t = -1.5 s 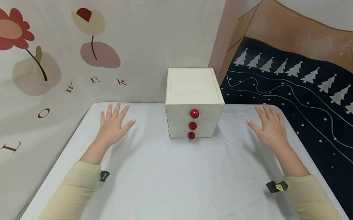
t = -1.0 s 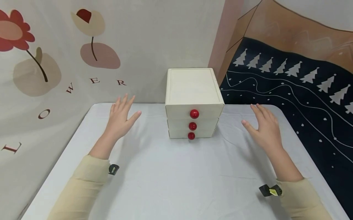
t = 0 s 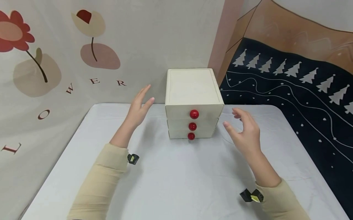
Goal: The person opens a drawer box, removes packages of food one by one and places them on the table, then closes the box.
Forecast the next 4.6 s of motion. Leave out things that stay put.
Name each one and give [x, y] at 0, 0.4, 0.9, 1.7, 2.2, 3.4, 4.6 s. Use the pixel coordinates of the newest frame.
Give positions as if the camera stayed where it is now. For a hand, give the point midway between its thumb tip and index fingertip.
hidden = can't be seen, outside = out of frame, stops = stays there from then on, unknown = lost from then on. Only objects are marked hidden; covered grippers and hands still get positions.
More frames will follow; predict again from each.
cream top drawer with red knob: [194, 112] [194, 112] [194, 112] [194, 112] [194, 112] [195, 119] [197, 132]
left hand: [147, 91] [152, 90] [156, 88] [162, 90] stops
right hand: [224, 115] [214, 118] [200, 120] [189, 115] [188, 114] [189, 123] [191, 139]

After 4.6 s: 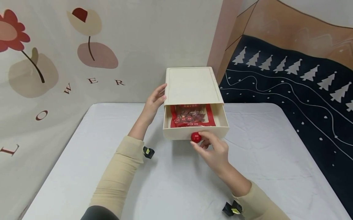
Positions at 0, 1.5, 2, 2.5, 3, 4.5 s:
cream top drawer with red knob: [196, 132] [198, 151] [198, 156] stops
right hand: [191, 139] [194, 159] [194, 165] [194, 166] [199, 165] [212, 117]

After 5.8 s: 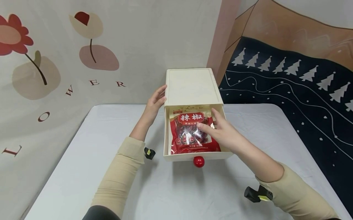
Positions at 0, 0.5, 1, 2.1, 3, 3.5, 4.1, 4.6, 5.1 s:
red packet of dried chili peppers: [193, 131] [193, 130] [191, 129] [198, 127] [218, 122] [226, 114] [236, 108] [244, 104] [250, 104]
right hand: [200, 116] [198, 117] [193, 123] [201, 119] [224, 114] [235, 109] [246, 104] [254, 101] [260, 101]

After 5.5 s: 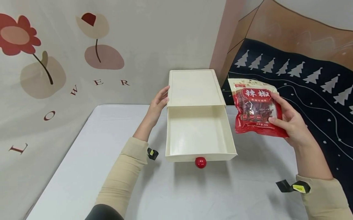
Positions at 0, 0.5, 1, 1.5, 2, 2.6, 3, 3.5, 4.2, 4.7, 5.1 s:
red packet of dried chili peppers: [256, 108] [255, 111] [253, 117] [247, 122] [245, 124] [243, 125] [242, 126] stops
right hand: [266, 105] [264, 109] [259, 115] [252, 119] [249, 120] [246, 122] [245, 123] [243, 123] unknown

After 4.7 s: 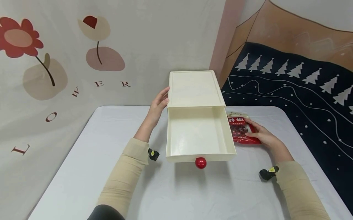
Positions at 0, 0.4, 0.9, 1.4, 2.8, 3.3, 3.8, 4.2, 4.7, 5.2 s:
right hand: [241, 126] [240, 127] [241, 127] [244, 127] [246, 118] [245, 119] [244, 123] [243, 132] [231, 147] [219, 159]

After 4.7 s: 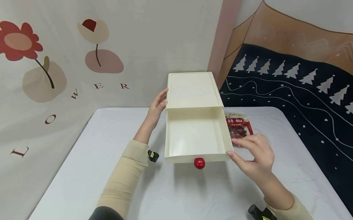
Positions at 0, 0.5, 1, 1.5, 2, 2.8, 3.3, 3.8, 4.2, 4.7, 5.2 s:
cream top drawer with red knob: [200, 158] [200, 158] [200, 158] [200, 158] [200, 158] [199, 158] [200, 157] [201, 155] [200, 151] [198, 144] [197, 137]
right hand: [228, 146] [216, 159] [206, 166] [198, 170] [197, 168] [197, 165] [198, 164] [198, 162] [198, 158] [196, 150] [193, 144]

